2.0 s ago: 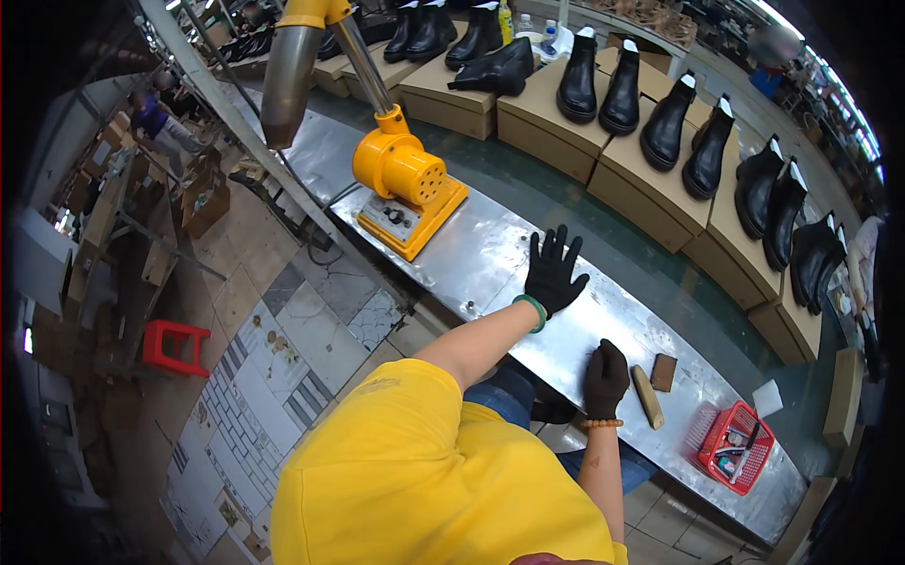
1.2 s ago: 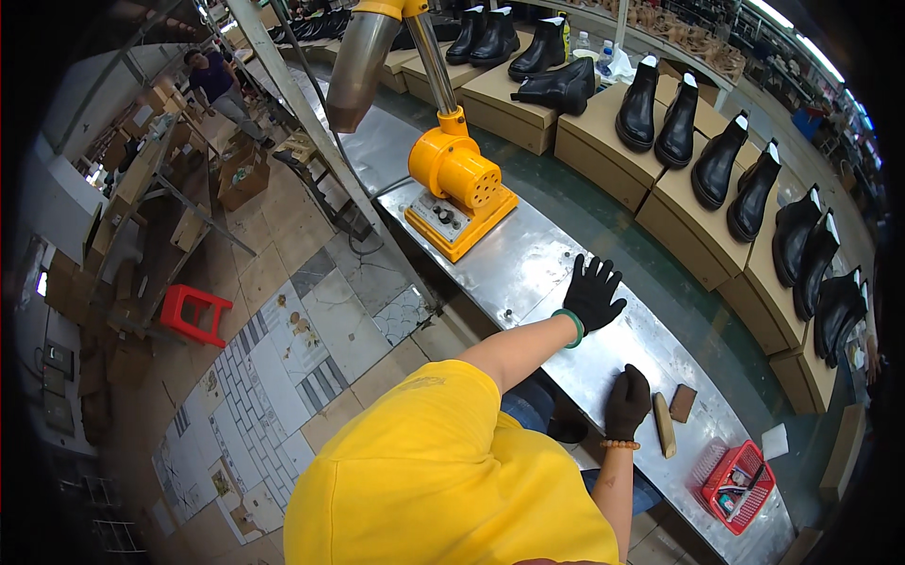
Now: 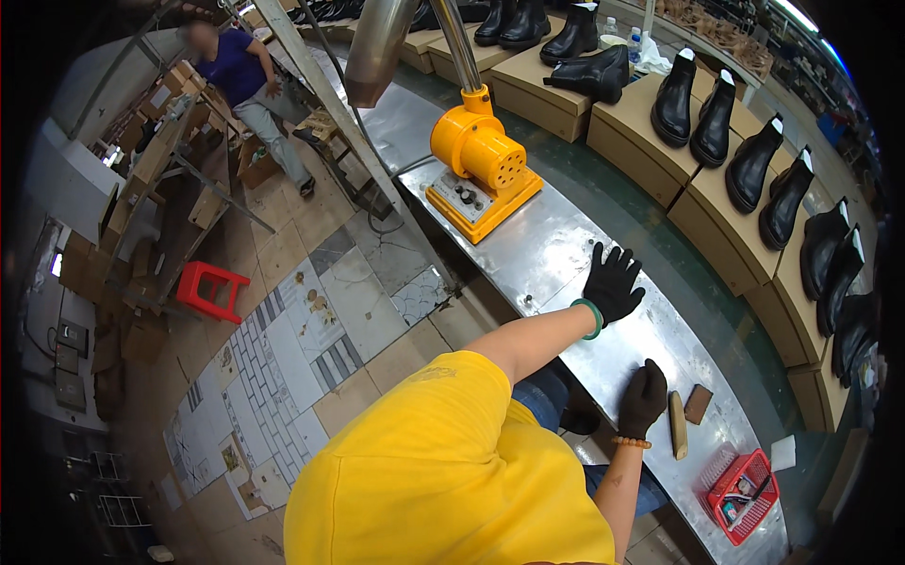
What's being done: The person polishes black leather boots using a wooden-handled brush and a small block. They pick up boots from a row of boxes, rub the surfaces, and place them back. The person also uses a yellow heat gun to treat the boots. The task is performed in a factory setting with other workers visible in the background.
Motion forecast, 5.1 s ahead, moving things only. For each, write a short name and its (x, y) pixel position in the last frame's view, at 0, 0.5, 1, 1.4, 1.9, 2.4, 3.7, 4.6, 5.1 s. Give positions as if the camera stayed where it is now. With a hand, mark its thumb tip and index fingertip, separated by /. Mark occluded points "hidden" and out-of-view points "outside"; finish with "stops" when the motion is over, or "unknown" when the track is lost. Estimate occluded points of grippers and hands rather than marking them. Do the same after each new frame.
left hand: (642, 291)/(638, 258) (641, 291)/(637, 260) (640, 291)/(636, 261) (638, 291)/(635, 262) (629, 287)/(628, 259) (626, 285)/(626, 258) (623, 278)/(623, 252) stops
right hand: (644, 372)/(648, 363) (644, 373)/(649, 362) (642, 372)/(648, 362) (639, 372)/(645, 362) (631, 370)/(631, 366) (626, 364)/(630, 359) (629, 361)/(636, 349) stops

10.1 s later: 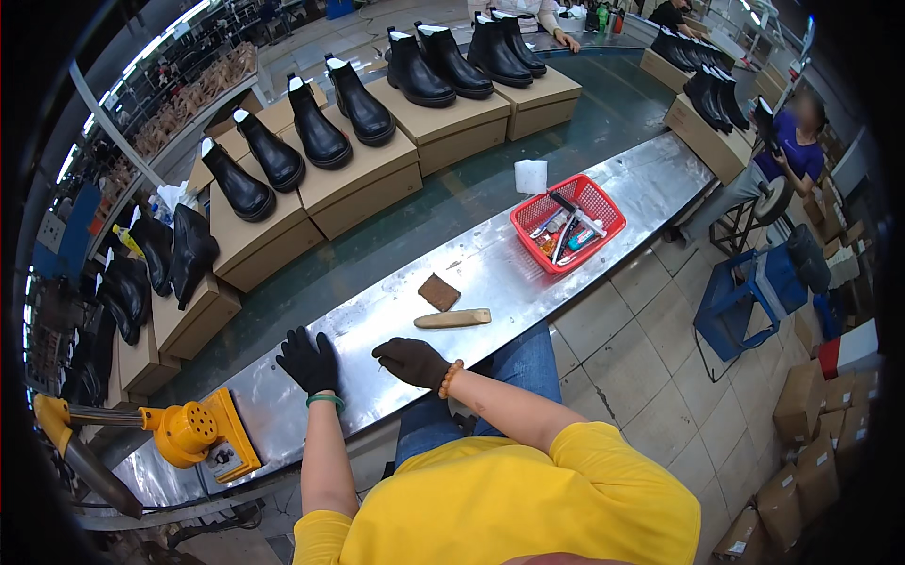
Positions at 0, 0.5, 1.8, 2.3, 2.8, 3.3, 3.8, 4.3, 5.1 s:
black leather ankle boot: (194, 249) (194, 249) (186, 251) (190, 236) (186, 259) (201, 484) (234, 490) (241, 455) outside
left hand: (320, 337)/(299, 329) (319, 337)/(298, 329) (194, 279)/(186, 305) (211, 272)/(197, 242) (238, 278)/(229, 269) (313, 448)/(295, 407) (307, 417)/(282, 367) (331, 393)/(305, 369) (278, 488)/(246, 467)

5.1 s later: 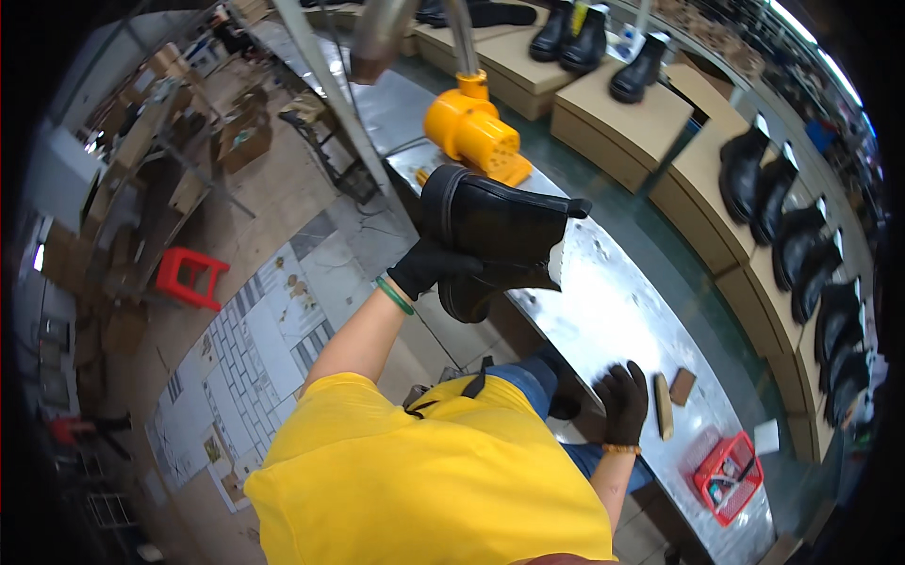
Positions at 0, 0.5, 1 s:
black leather ankle boot: (491, 236) (372, 169) (357, 142)
left hand: (477, 268)/(480, 220) (378, 179)/(345, 160) (351, 162)/(323, 133)

